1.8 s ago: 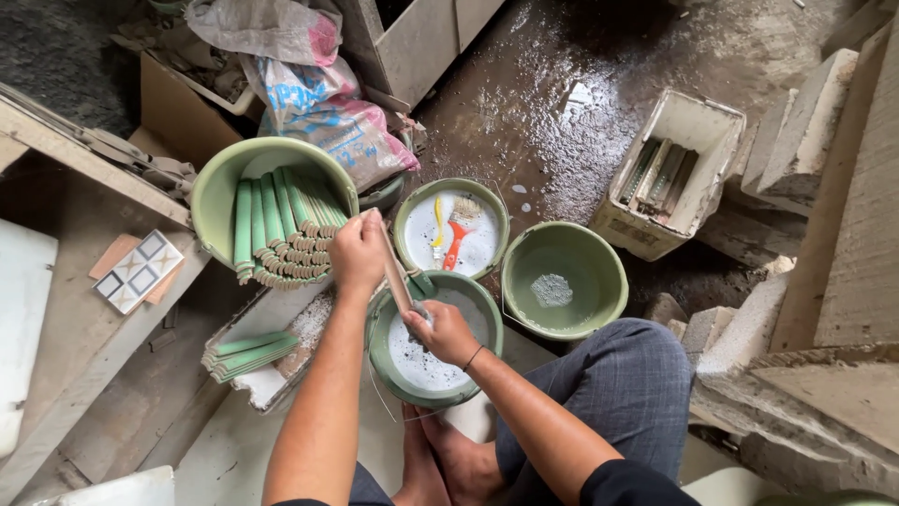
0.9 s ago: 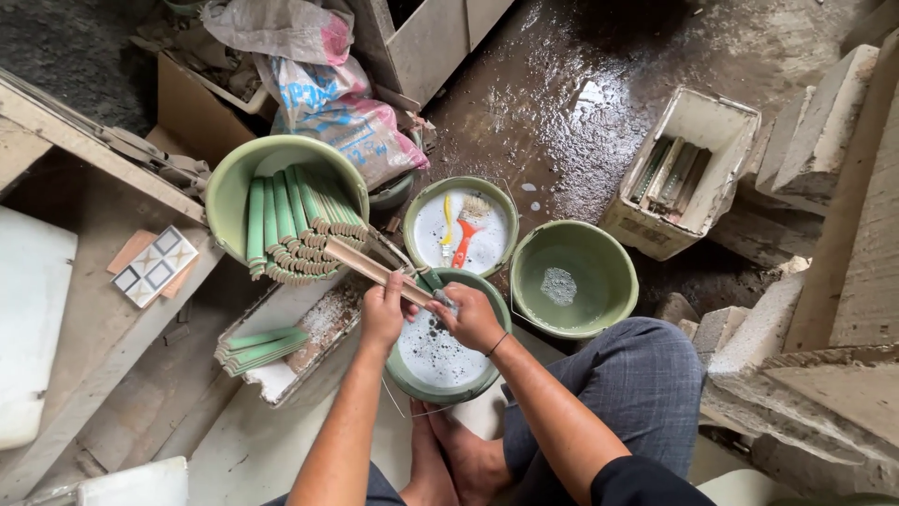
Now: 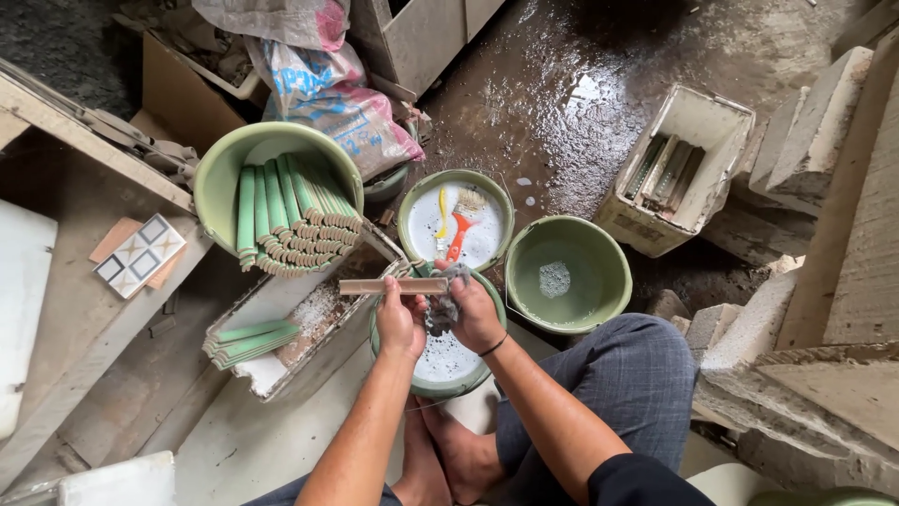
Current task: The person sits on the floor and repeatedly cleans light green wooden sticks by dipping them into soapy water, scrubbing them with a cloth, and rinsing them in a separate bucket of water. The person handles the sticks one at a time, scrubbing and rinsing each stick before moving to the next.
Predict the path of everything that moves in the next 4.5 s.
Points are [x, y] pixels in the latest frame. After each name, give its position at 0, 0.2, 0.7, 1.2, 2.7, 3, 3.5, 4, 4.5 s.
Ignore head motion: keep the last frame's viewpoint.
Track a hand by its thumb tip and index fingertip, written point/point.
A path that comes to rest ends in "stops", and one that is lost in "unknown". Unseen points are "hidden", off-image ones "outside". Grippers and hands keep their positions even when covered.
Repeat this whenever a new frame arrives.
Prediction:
light green stick with tan back: [395, 285] [400, 287] [390, 262] [436, 296] [446, 301] [442, 294] [444, 295] [436, 314] [392, 268]
gray scrubbing cloth: [448, 295] [454, 304] [440, 299] [452, 293] [468, 275] [459, 279] [461, 279] [445, 296] [438, 302]
left hand: [386, 274]/[410, 279] [392, 274]/[416, 280] [405, 261]/[395, 253] [437, 285]/[433, 272] [452, 305]/[446, 313] [443, 303]/[440, 307] [447, 304]/[442, 304] [430, 268]/[426, 262] [363, 237]/[361, 233]
right hand: [452, 273]/[434, 261] [460, 270]/[443, 275] [418, 312]/[418, 287] [450, 271]/[455, 246] [462, 267]/[481, 244] [450, 276]/[470, 248] [450, 273]/[471, 249] [423, 305]/[438, 251] [418, 319]/[423, 262]

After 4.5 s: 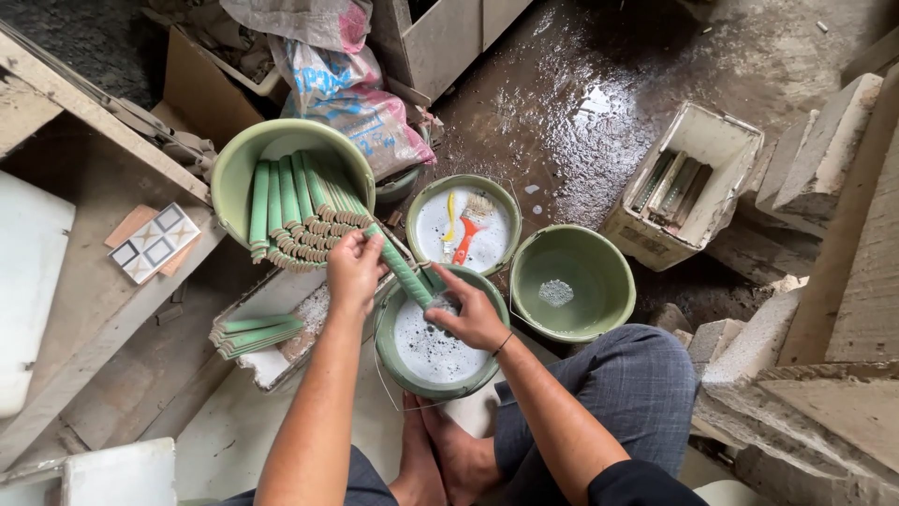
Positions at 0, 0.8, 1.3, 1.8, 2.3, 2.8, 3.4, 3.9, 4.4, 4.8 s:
light green stick with tan back: [400, 268] [443, 251] [555, 260] [545, 278] [547, 273] [540, 281] [540, 282] [553, 284] [549, 286] [546, 288]
gray scrubbing cloth: [444, 305] [424, 330] stops
left hand: [374, 236]/[372, 232] [405, 229]/[403, 209] [551, 241]/[556, 221] [535, 274]/[544, 266] [540, 270]/[551, 267] [533, 276]/[542, 264] [541, 282]/[546, 277] [556, 290]/[560, 279] [551, 286]/[550, 282] [545, 281]/[553, 265]
right hand: [424, 320]/[431, 264] [481, 282]/[480, 280] [576, 259]/[574, 261] [559, 255]/[556, 261] [560, 251]/[560, 259] [548, 272]/[552, 284] [559, 257]/[559, 256] [598, 261]/[593, 251] [571, 287]/[569, 289] [558, 252]/[550, 259]

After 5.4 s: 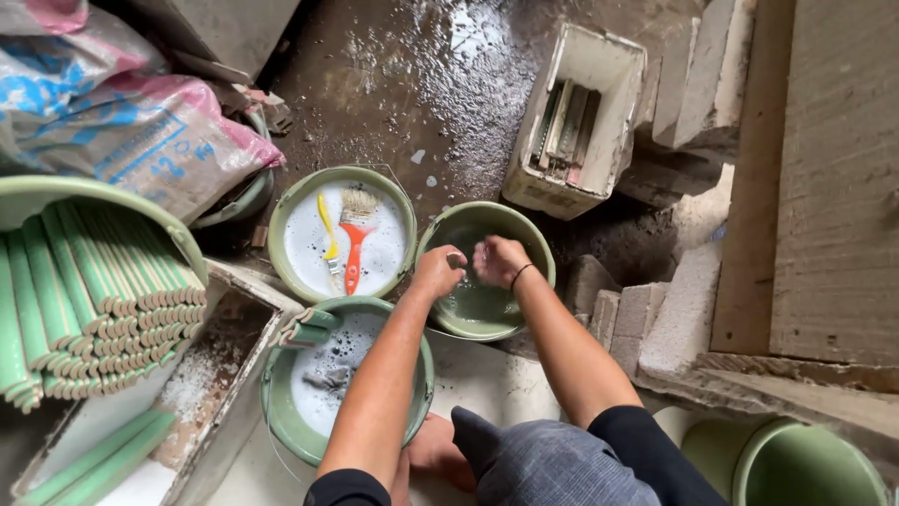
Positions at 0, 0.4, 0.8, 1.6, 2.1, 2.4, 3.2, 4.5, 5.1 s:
light green stick with tan back: [458, 266] [456, 263] [453, 260] [448, 258] [456, 265] [450, 265] [454, 268] [469, 243] [470, 254]
left hand: [463, 274]/[467, 264] [458, 272]/[461, 261] [450, 265]/[457, 250] [452, 264]/[452, 249] [460, 269]/[468, 261] [460, 273]/[456, 257] [454, 274]/[462, 262] [446, 263]/[457, 233] [470, 270]/[475, 267]
right hand: [483, 247]/[480, 248] [475, 238]/[468, 234] [477, 241]/[473, 245] [476, 243]/[473, 250] [476, 233]/[475, 236] [479, 238]/[472, 247] [473, 238]/[464, 244] [527, 228]/[512, 223] [498, 219]/[485, 222]

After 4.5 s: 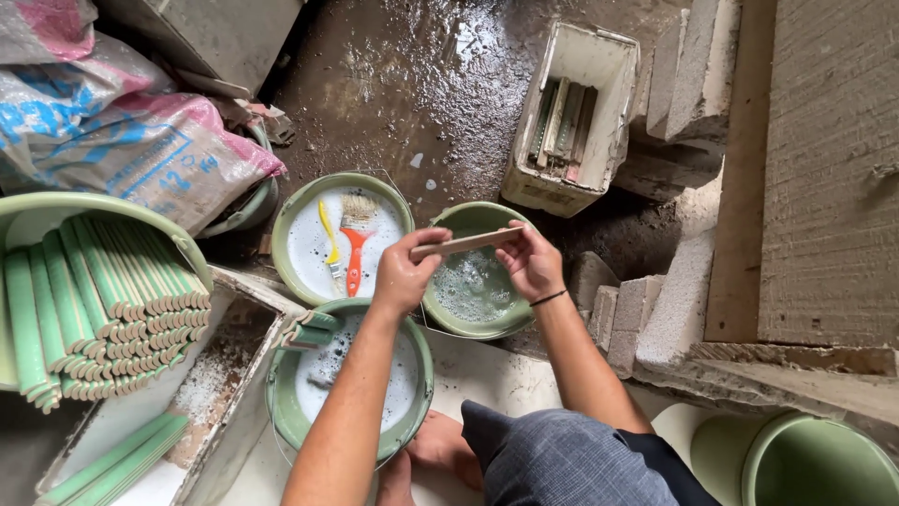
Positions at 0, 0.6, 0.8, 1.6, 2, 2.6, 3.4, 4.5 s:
light green stick with tan back: [466, 243] [469, 254] [454, 263] [458, 258] [443, 259] [454, 256] [454, 266] [458, 271]
left hand: [441, 264]/[451, 234] [469, 270]/[474, 267] [455, 268]/[463, 267] [460, 268]/[466, 266] [445, 271]/[451, 263] [455, 262]/[465, 260] [459, 262]/[465, 269] [467, 261]/[460, 248]
right hand: [525, 227]/[511, 222] [495, 219]/[482, 223] [477, 241]/[477, 242] [487, 208]/[477, 206] [481, 255]/[483, 257] [479, 203]/[468, 202] [452, 229]/[442, 238] [449, 236]/[439, 225]

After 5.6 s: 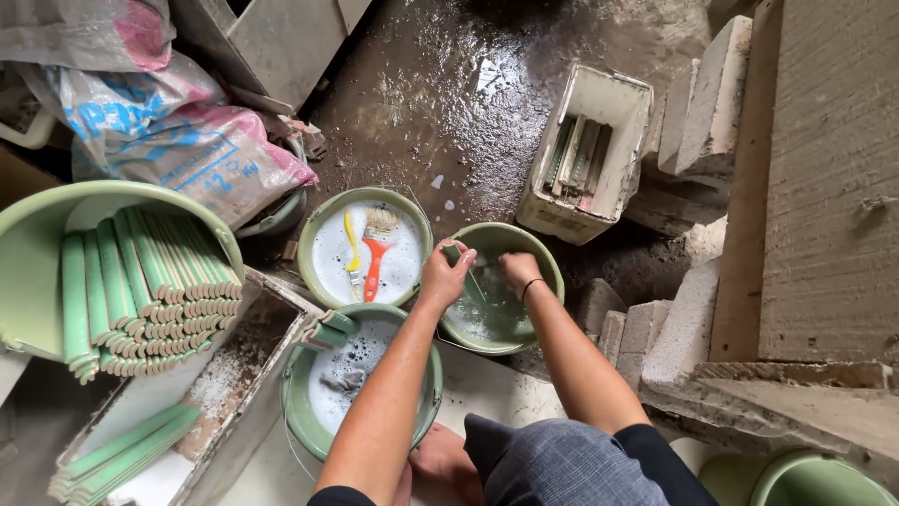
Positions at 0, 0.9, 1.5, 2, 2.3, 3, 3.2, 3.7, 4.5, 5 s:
light green stick with tan back: [466, 277] [498, 232] [475, 297] [475, 294] [478, 294] [488, 302] [457, 308] [110, 288] [114, 272] [114, 272]
left hand: [473, 252]/[467, 250] [500, 238]/[515, 229] [480, 295]/[489, 286] [475, 297]/[480, 290] [476, 298]/[485, 291] [482, 311]/[488, 305] [460, 313]/[465, 302] [109, 308]/[116, 293] [87, 346]/[78, 291] [199, 320]/[229, 296]
right hand: [499, 259]/[498, 261] [550, 241]/[540, 229] [496, 275]/[493, 264] [486, 287]/[484, 278] [488, 286]/[485, 277] [490, 281]/[486, 273] [491, 278]/[486, 270] [485, 280]/[479, 269] [370, 380]/[356, 377] [371, 396]/[337, 382]

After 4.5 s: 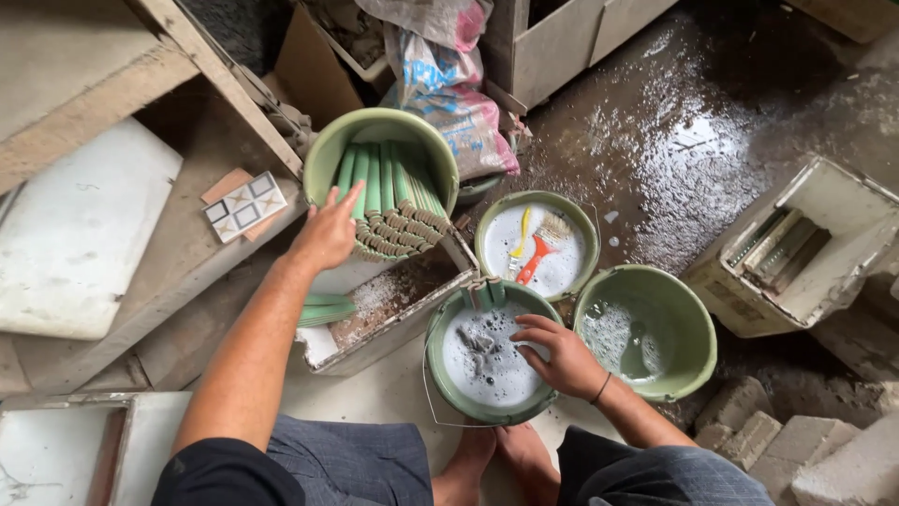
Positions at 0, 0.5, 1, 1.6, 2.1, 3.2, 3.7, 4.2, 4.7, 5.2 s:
gray scrubbing cloth: [478, 339] [481, 353] [492, 352] [502, 316] [500, 321] [497, 321] [502, 322] [502, 328] [527, 310] [531, 316]
light green stick with tan back: [472, 298] [472, 298] [479, 291] [478, 301] [490, 308] [489, 302] [488, 302] [469, 278] [515, 299] [524, 304]
left hand: [352, 223]/[362, 185] [428, 238]/[450, 232] [477, 301]/[476, 281] [478, 304]/[483, 293] [492, 303]/[494, 298] [485, 292]/[487, 289] [479, 285]/[480, 280] [482, 290]/[471, 264] [507, 317]/[513, 295] [501, 332]/[497, 338]
right hand: [522, 347]/[511, 339] [498, 366]/[476, 341] [511, 357]/[500, 345] [509, 332]/[503, 302] [502, 320]/[501, 303] [501, 330]/[497, 310] [501, 335]/[497, 314] [502, 340]/[502, 319] [519, 295]/[527, 288] [525, 292]/[521, 304]

